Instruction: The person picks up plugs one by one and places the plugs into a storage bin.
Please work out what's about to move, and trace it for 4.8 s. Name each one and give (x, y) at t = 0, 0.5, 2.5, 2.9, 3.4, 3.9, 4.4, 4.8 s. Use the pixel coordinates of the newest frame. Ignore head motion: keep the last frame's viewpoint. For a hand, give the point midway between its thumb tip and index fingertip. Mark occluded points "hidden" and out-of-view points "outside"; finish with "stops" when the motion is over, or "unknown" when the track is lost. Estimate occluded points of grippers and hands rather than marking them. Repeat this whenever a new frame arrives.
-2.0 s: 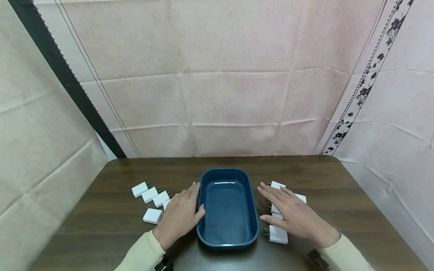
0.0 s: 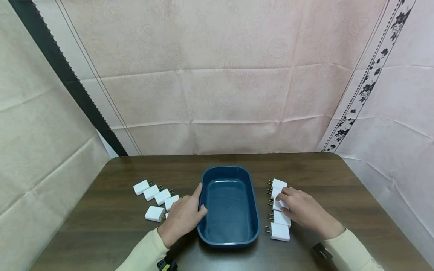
white plug adapter: (280, 205) (280, 206) (277, 204) (276, 204) (274, 204) (272, 204) (270, 206) (268, 206)
right hand: (279, 207) (276, 208) (272, 204) (270, 203) (269, 203) (267, 203) (265, 204) (263, 204)

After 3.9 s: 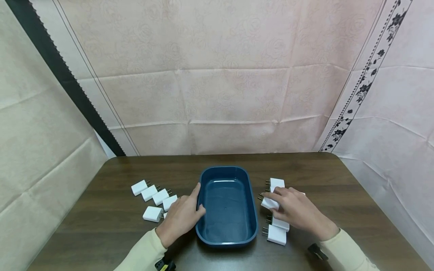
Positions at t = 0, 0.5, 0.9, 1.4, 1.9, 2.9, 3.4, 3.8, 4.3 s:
white plug adapter: (270, 204) (268, 205) (266, 205) (262, 207) (257, 210) (249, 216) (246, 220) stops
right hand: (265, 203) (263, 204) (261, 204) (257, 206) (252, 209) (244, 215) (241, 220) (239, 221) (237, 223)

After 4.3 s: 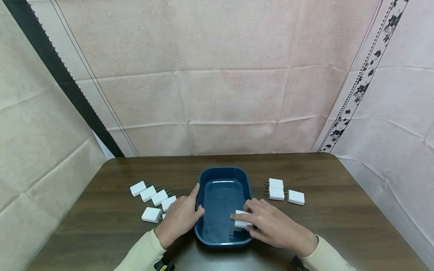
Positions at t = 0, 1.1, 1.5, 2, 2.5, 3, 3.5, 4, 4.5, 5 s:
white plug adapter: (243, 220) (243, 224) (243, 226) (243, 227) (242, 228) stops
right hand: (236, 223) (236, 225) (236, 227) (235, 229) (235, 231) stops

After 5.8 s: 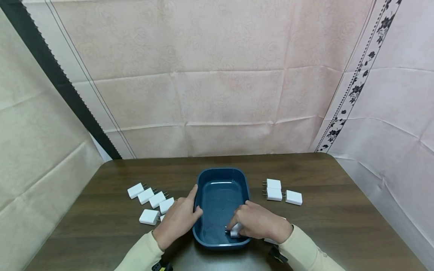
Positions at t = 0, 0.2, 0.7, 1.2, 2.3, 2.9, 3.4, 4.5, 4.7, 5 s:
right hand: (230, 233) (229, 233) (228, 228) (232, 217) (247, 200) (255, 193) (261, 193) (267, 197) stops

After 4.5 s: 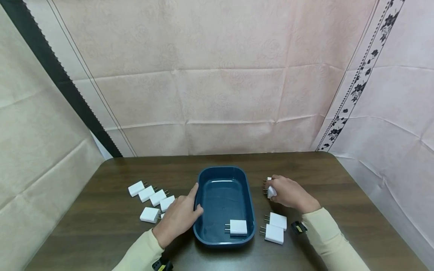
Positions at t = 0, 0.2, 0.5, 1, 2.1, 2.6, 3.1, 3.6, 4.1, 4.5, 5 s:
white plug adapter: (273, 192) (273, 193) (272, 193) (271, 195) (269, 194) (266, 192) (263, 190) (261, 189) (257, 191) (254, 194) (249, 198)
right hand: (267, 196) (267, 196) (267, 197) (267, 198) (265, 196) (262, 194) (259, 190) (256, 188) (251, 190) (248, 193) (243, 198)

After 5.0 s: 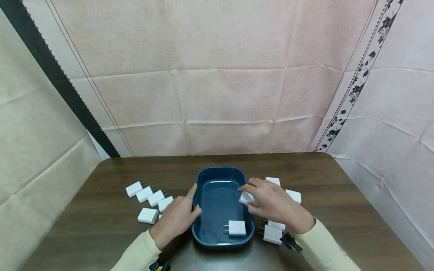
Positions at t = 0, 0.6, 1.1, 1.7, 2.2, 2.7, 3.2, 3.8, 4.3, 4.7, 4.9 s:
white plug adapter: (248, 199) (243, 202) (239, 208) (239, 212) (239, 212) (239, 213) (238, 214) stops
right hand: (242, 198) (236, 201) (233, 207) (232, 212) (232, 212) (232, 214) (232, 214) (232, 215) stops

